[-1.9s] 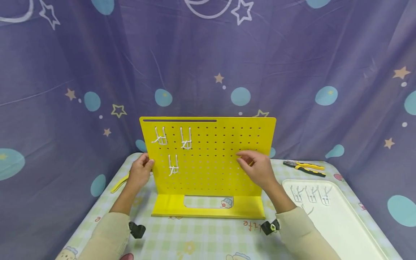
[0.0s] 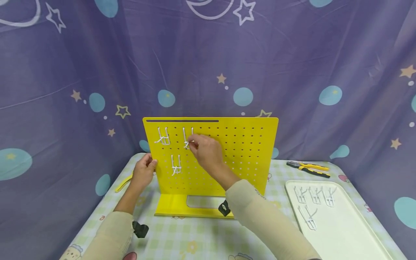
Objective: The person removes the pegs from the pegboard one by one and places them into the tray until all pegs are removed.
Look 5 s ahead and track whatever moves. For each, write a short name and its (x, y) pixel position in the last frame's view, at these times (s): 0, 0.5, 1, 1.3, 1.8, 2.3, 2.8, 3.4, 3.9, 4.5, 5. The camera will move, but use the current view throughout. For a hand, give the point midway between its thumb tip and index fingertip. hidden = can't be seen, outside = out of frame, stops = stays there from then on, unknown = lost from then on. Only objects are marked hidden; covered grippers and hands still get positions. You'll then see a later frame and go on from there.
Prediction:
white wire peg hook: (188, 140) (188, 140) (187, 139) (187, 139) (198, 146) (217, 155) (238, 161) (272, 174) (298, 182) (321, 192) (331, 216)
right hand: (184, 141) (183, 141) (183, 141) (183, 140) (193, 149) (213, 158) (232, 165) (267, 178) (293, 185) (317, 195) (327, 215)

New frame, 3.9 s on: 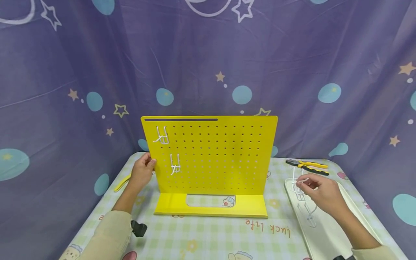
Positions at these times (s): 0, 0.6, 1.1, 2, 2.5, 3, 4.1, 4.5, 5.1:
white wire peg hook: (297, 180) (320, 190) (330, 214) (325, 218) stops
right hand: (292, 183) (316, 193) (326, 212) (327, 197) (308, 184) (280, 177) (195, 168) (180, 168) (170, 168)

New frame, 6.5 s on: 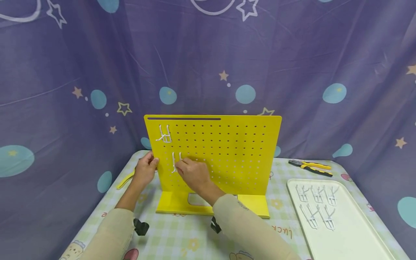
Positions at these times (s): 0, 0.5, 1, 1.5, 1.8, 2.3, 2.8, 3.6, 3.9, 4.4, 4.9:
white wire peg hook: (176, 163) (176, 163) (176, 163) (175, 163) (175, 162) (175, 163) (174, 164) (185, 166) (204, 168) (237, 177) (273, 186)
right hand: (172, 166) (171, 166) (171, 166) (171, 166) (171, 166) (171, 165) (170, 165) (181, 169) (200, 172) (234, 181) (270, 190)

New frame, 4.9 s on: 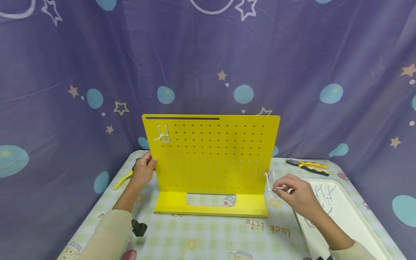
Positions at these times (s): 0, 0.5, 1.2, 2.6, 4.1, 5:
white wire peg hook: (271, 186) (325, 193) (345, 218) hidden (347, 219) (347, 219)
right hand: (269, 189) (321, 196) (343, 212) (309, 185) (213, 156) (159, 137)

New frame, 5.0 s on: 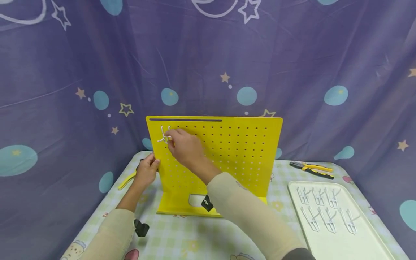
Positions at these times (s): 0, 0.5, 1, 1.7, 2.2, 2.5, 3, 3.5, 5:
white wire peg hook: (165, 136) (165, 135) (164, 135) (172, 142) (186, 155) (201, 163) (229, 177) (259, 193) (327, 245)
right hand: (163, 138) (161, 136) (160, 135) (165, 143) (180, 157) (195, 165) (224, 179) (255, 193) (320, 245)

